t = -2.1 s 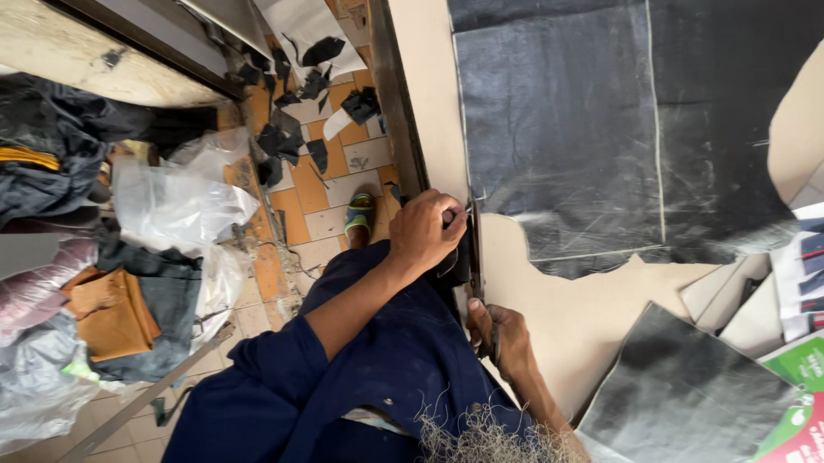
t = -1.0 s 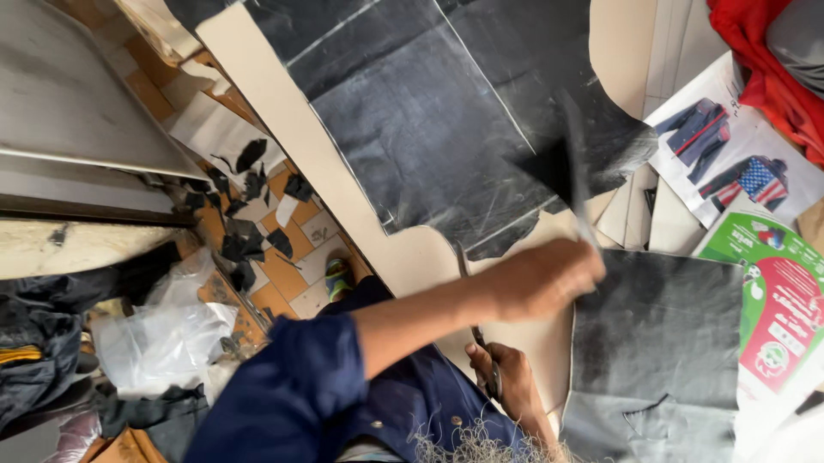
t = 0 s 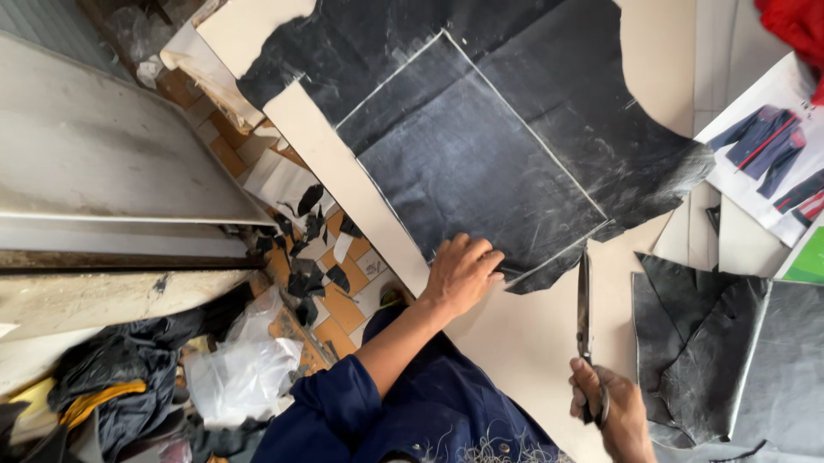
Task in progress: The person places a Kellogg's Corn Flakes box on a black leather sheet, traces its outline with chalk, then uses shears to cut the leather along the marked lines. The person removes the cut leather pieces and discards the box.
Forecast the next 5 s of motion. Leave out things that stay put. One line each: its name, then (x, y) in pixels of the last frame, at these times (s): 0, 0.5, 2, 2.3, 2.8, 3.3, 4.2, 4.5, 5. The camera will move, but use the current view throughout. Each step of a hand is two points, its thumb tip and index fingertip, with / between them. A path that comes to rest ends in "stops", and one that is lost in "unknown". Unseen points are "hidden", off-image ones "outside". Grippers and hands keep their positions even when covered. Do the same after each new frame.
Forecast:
large metal shears: (585, 341) (572, 339) (415, 304) (396, 232) (369, 230) (385, 189) (406, 165) (421, 146) (436, 136)
large black leather hide: (483, 116) (483, 116) (483, 116) (483, 116) (483, 116) (515, 71) (518, 92) (520, 100) (530, 110)
left hand: (498, 278)/(499, 258) (534, 276)/(540, 231) (413, 145)/(421, 144) (399, 170)/(414, 146) (398, 161)/(403, 148) (399, 146)/(397, 148) (398, 137)/(402, 132) (392, 134)/(398, 127) (391, 130)/(395, 120)
right hand: (577, 363)/(574, 386) (560, 354)/(548, 379) (411, 328)/(397, 362) (392, 258)/(361, 271) (373, 259)/(331, 268) (370, 199)/(345, 214) (396, 172)/(367, 190) (421, 158)/(383, 177) (436, 145)/(399, 164)

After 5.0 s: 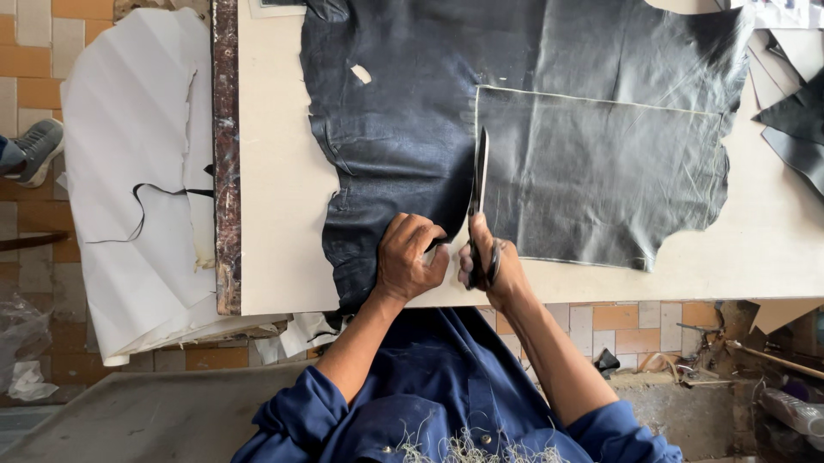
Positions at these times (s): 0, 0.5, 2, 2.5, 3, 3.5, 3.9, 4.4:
large metal shears: (476, 208) (479, 187) (731, 213) stops
large black leather hide: (502, 103) (507, 97) (481, 80) stops
cut black leather panel: hidden hidden outside (822, 163) outside outside (730, 283) (703, 230)
right hand: (480, 212)/(466, 253) (477, 186)/(469, 227) (815, 226)/(822, 219) outside unknown

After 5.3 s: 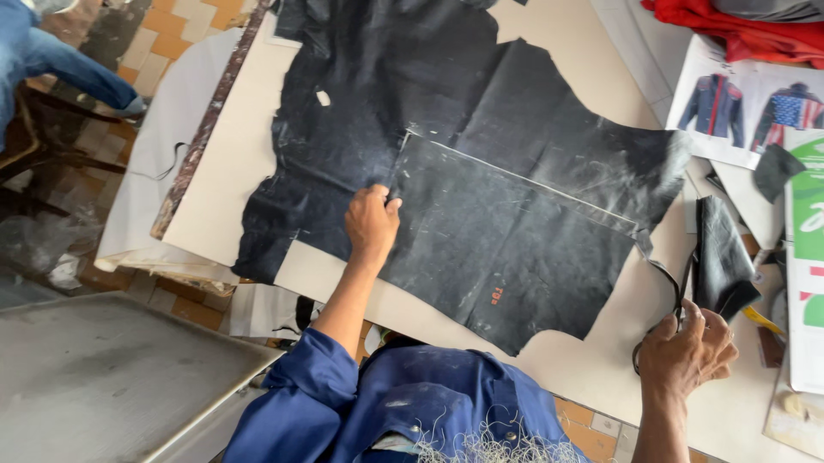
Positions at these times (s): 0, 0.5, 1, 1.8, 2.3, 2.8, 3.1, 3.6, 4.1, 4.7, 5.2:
cut black leather panel: (509, 251) (504, 243) (542, 265) (494, 253) (813, 432) outside outside stops
Corn Flakes box cardboard template: (806, 251) (806, 251) (806, 251) (806, 251) (806, 251) (806, 251) (806, 251) outside (806, 319) outside outside
left hand: (399, 202)/(385, 193) (403, 199)/(388, 196) (434, 227)/(419, 217) (462, 244)/(452, 217) (547, 332)/(558, 320) (534, 301)/(526, 298) (543, 304)/(532, 303) (528, 295)/(517, 296) (555, 308)/(549, 308) (570, 356)/(565, 355) outside
right hand: (663, 320)/(677, 308) (598, 282)/(621, 282) (653, 295)/(674, 295) (535, 267)/(554, 257) outside outside outside outside outside outside outside

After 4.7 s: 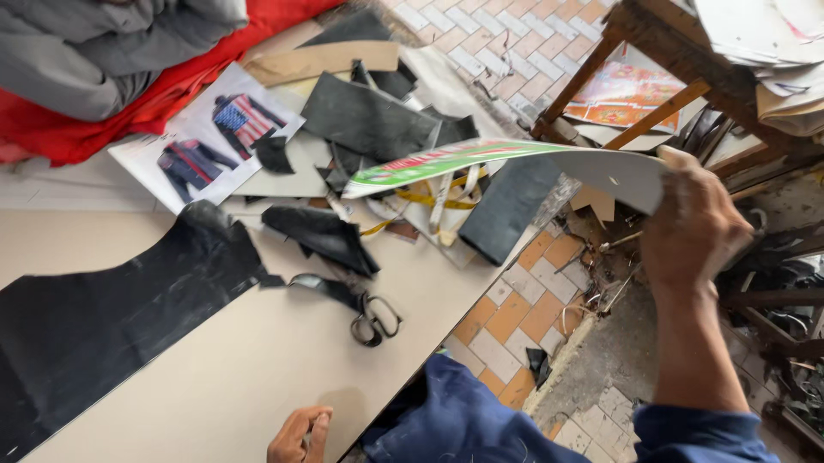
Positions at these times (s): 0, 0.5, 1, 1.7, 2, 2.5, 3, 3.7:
Corn Flakes box cardboard template: (515, 161) (596, 116) (649, 50) (597, 61) hidden hidden hidden hidden
stack of cereal-box cardboard templates: (766, 39) (766, 39) (674, 62) (603, 79) (639, 47) (661, 59) (659, 26) (678, 34)
left hand: (321, 413)/(325, 409) (459, 325)/(459, 322) (489, 220)/(488, 220) (437, 203)/(438, 202) (445, 180)/(447, 180) (573, 134)/(571, 139) (675, 119)/(648, 96) (649, 101)/(631, 88)
right hand: (666, 162)/(660, 149) (705, 161)/(699, 142) (712, 89)/(709, 80) (562, 148)/(574, 130) (677, 89)/(680, 107) (690, 135)/(705, 139) (684, 128)/(670, 128) (683, 133)/(699, 128)

